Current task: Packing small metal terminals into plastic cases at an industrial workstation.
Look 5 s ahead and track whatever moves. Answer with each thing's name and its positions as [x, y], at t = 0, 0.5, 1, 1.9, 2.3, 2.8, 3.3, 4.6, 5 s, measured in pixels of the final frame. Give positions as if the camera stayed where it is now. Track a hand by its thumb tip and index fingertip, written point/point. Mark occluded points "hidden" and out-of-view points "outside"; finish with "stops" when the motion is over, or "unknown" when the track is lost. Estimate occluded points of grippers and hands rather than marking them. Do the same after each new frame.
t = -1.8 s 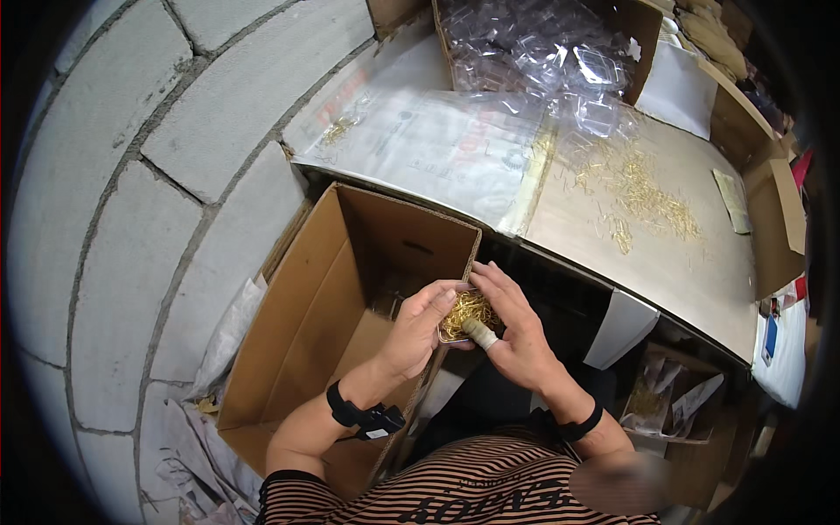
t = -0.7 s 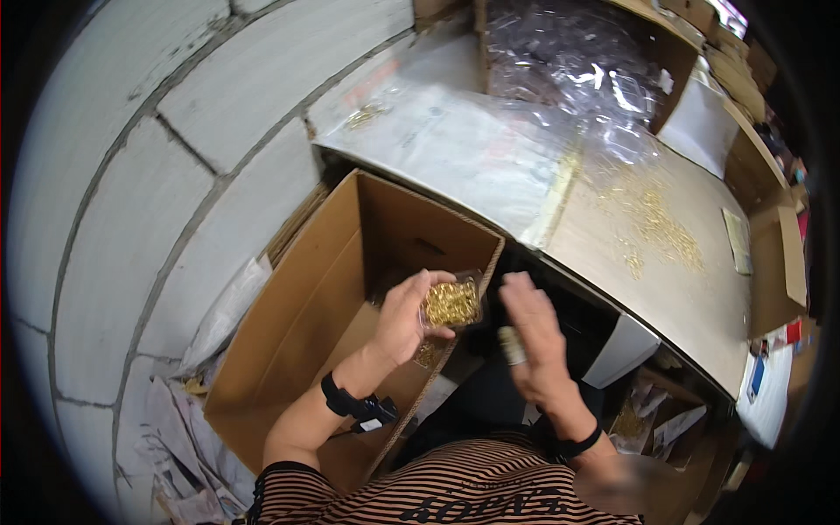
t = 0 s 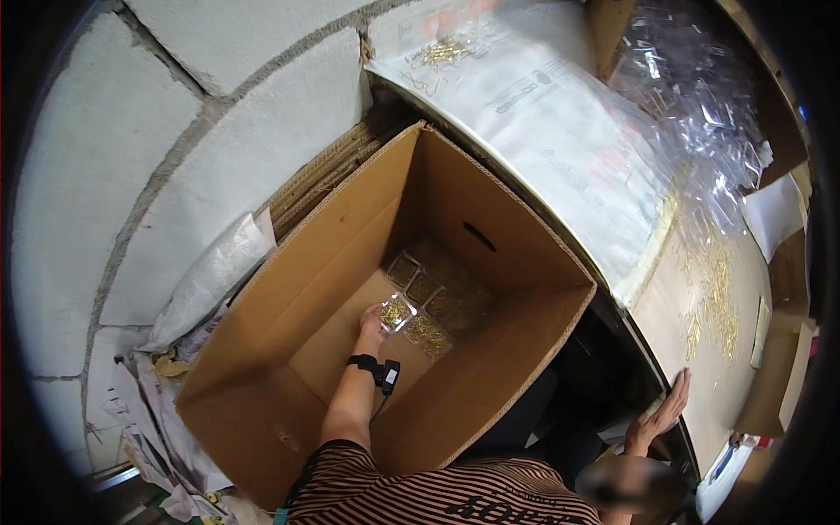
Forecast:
clear plastic case of gold terminals: [396, 312] [376, 331] hidden hidden hidden hidden hidden hidden hidden
clear plastic case: hidden hidden hidden [667, 228] [667, 241] [671, 310] [665, 300] [558, 426] [567, 433]
pile of small gold metal terminals: [715, 295] [715, 295] [715, 295] [715, 295] [714, 300] [715, 305] [715, 305] [730, 334] [745, 330]
left hand: [378, 307]/[382, 303] [373, 305]/[375, 302] [629, 212]/[622, 211] [663, 209]/[670, 200] [670, 221]/[677, 214] [678, 293]/[684, 295] [673, 284]/[680, 279] [571, 401]/[571, 408] [582, 400]/[584, 411]
right hand: [654, 397]/[682, 370] [640, 396]/[673, 369] [679, 315]/[696, 294] [682, 342]/[700, 327] [686, 337]/[703, 325] [682, 308]/[683, 300] [676, 290]/[679, 282] [695, 348]/[703, 329] [661, 425]/[679, 406]

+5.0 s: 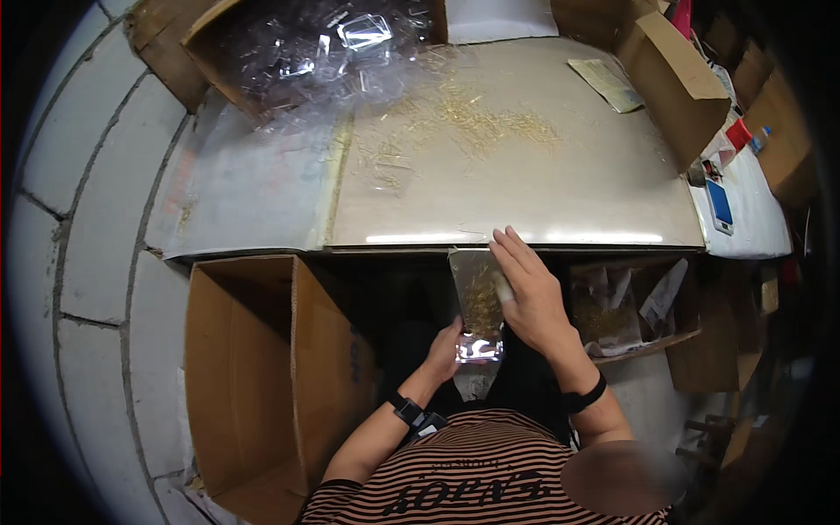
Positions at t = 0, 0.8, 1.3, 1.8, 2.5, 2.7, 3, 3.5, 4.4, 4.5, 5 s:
clear plastic case: [479, 349] [465, 356] [466, 350] [473, 349] [479, 347] [469, 355] [457, 359] [459, 337] [455, 342] [458, 337] [445, 344]
pile of small gold metal terminals: [480, 121] [479, 117] [472, 137] [474, 140] [473, 133] stops
left hand: [457, 315]/[481, 320] [460, 341]/[468, 341] [459, 334]/[467, 334] [454, 321]/[474, 326] [460, 318]/[483, 325] [452, 327]/[474, 337] [440, 326]/[464, 339] [436, 301]/[466, 312] [440, 304]/[463, 305] [439, 303]/[463, 305] [417, 300]/[459, 298]
right hand: [503, 276]/[498, 245] [491, 146]/[495, 133] [483, 221]/[484, 189] [503, 230]/[506, 199] [538, 326]/[520, 304] [532, 353]/[516, 339] [490, 349]/[482, 327] [467, 361]/[451, 340] [465, 342]/[458, 306] [462, 346]/[460, 305] [441, 350]/[435, 303]

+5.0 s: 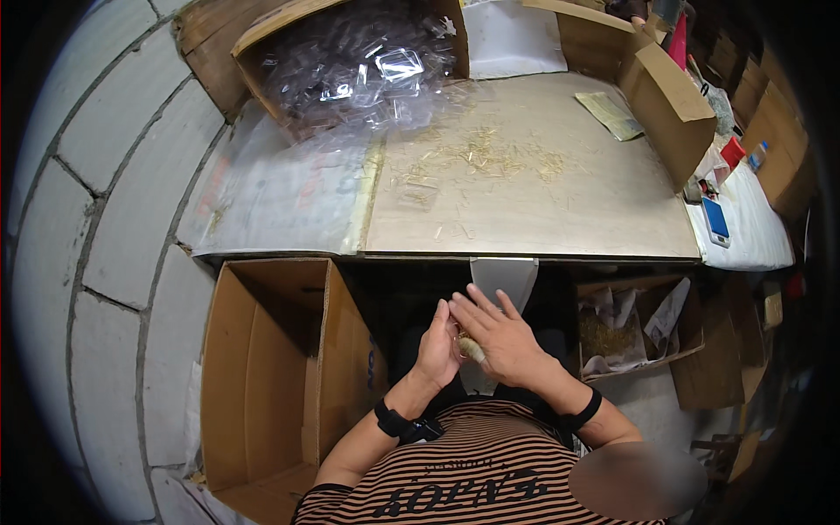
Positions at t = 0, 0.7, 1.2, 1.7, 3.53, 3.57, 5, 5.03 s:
clear plastic case: [465, 341] [477, 328] [476, 331] [477, 326] [472, 330] [471, 330] [414, 297] [401, 298]
left hand: [440, 301]/[477, 302] [464, 315]/[477, 308] [460, 310]/[477, 310] [460, 307]/[476, 304] [461, 311]/[478, 306] [459, 310]/[478, 306] [388, 282]/[414, 274] [374, 282]/[400, 275]
right hand: [462, 345]/[457, 302] [516, 323]/[514, 303] [503, 317]/[505, 310] [494, 312]/[494, 303] [479, 335]/[478, 295] [481, 333]/[481, 290] [516, 255]/[518, 225] [517, 262]/[519, 234]

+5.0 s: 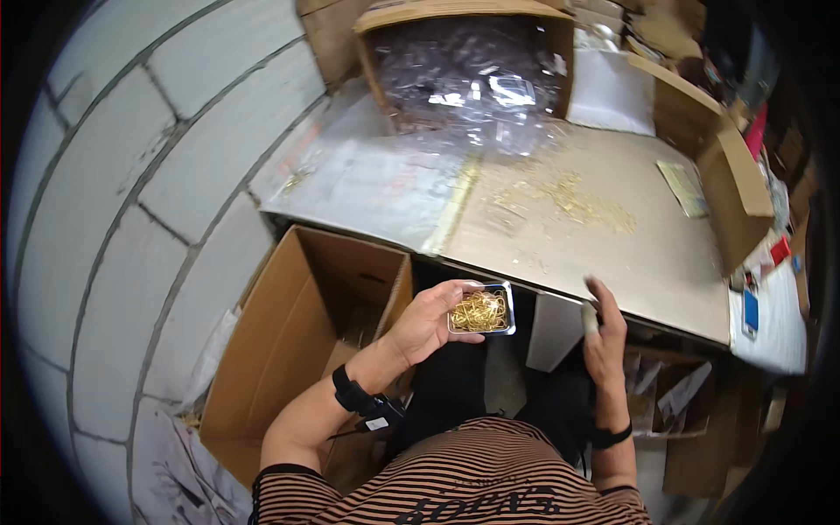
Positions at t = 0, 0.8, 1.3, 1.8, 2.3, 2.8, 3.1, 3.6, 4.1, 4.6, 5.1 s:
clear plastic case: [479, 310] [316, 325] [351, 362] [348, 364] [348, 364] [345, 356] [346, 351] [346, 351] hidden hidden hidden
clear plastic case: [504, 218] [504, 218] [504, 218] [504, 218] [504, 218] [504, 218] [504, 218] [504, 218] [515, 225] [495, 307] [505, 379]
pile of small gold metal terminals: [572, 199] [572, 199] [572, 199] [572, 199] [572, 199] [572, 199] [572, 199] [572, 199] [562, 225] [581, 242] [593, 251]
left hand: [457, 288]/[480, 288] [300, 322]/[311, 317] [344, 368]/[345, 362] [339, 370]/[341, 368] [342, 371]/[327, 367] [360, 363]/[339, 357] [361, 361]/[345, 352] [311, 256]/[317, 257] [502, 209]/[489, 208] [483, 300]/[486, 288] [498, 359]/[510, 362]
right hand: [586, 306]/[593, 281] [615, 309]/[629, 287] [621, 316]/[638, 290] [616, 320]/[621, 290] [616, 314]/[628, 288] [621, 317]/[637, 292] [633, 326]/[641, 293] [668, 249]/[681, 238] [580, 251]/[589, 230] [565, 245]/[584, 221] [605, 250]/[611, 229]

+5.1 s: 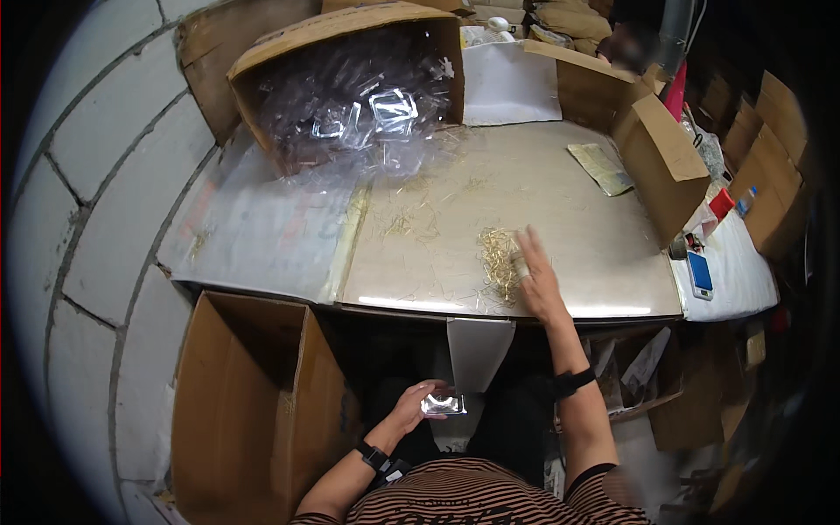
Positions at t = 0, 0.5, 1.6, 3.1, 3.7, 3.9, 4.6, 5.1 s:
clear plastic case: [444, 403] [467, 401] [463, 402] [448, 405] [469, 404] [470, 403] [445, 404] [447, 389]
pile of small gold metal terminals: [500, 261] [481, 315] [463, 401] [448, 404] [470, 402] [469, 401] [444, 405] [446, 391]
left hand: [431, 385]/[445, 384] [450, 371]/[469, 376] [447, 373]/[466, 379] [434, 381]/[451, 387] [457, 374]/[474, 382] [453, 374]/[473, 380] [436, 378]/[454, 384] [431, 366]/[450, 367]
right hand: [514, 257]/[519, 232] [504, 334]/[495, 301] [493, 338]/[492, 312] [485, 277]/[478, 254] [480, 357]/[474, 330] [507, 397]/[494, 375] [471, 415]/[457, 396] [471, 396]/[469, 361]

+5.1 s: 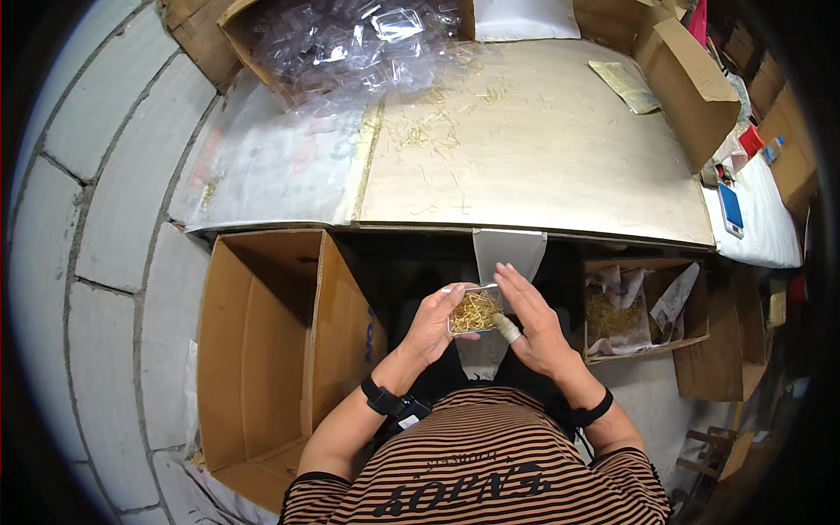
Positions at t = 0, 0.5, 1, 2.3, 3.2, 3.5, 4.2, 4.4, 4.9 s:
clear plastic case: [475, 311] [479, 303] [434, 328] [490, 333] [484, 332] [480, 320] [435, 277] [396, 277] [278, 326]
pile of small gold metal terminals: [474, 312] [478, 304] [437, 331] [490, 333] [484, 333] [479, 320] [435, 279] [392, 280] [278, 327]
left hand: [457, 287]/[477, 288] [463, 283]/[478, 281] [431, 320]/[435, 313] [475, 302]/[498, 312] [480, 304]/[492, 310] [468, 281]/[489, 298] [428, 260]/[437, 251] [392, 260]/[399, 249] [257, 324]/[273, 316]
right hand: [500, 319]/[498, 279] [501, 301]/[503, 301] [423, 219]/[412, 200] [560, 310]/[546, 285] [495, 306]/[490, 293] [497, 319]/[480, 289] [469, 309]/[460, 269] [431, 313]/[409, 273] [476, 297]/[455, 271]

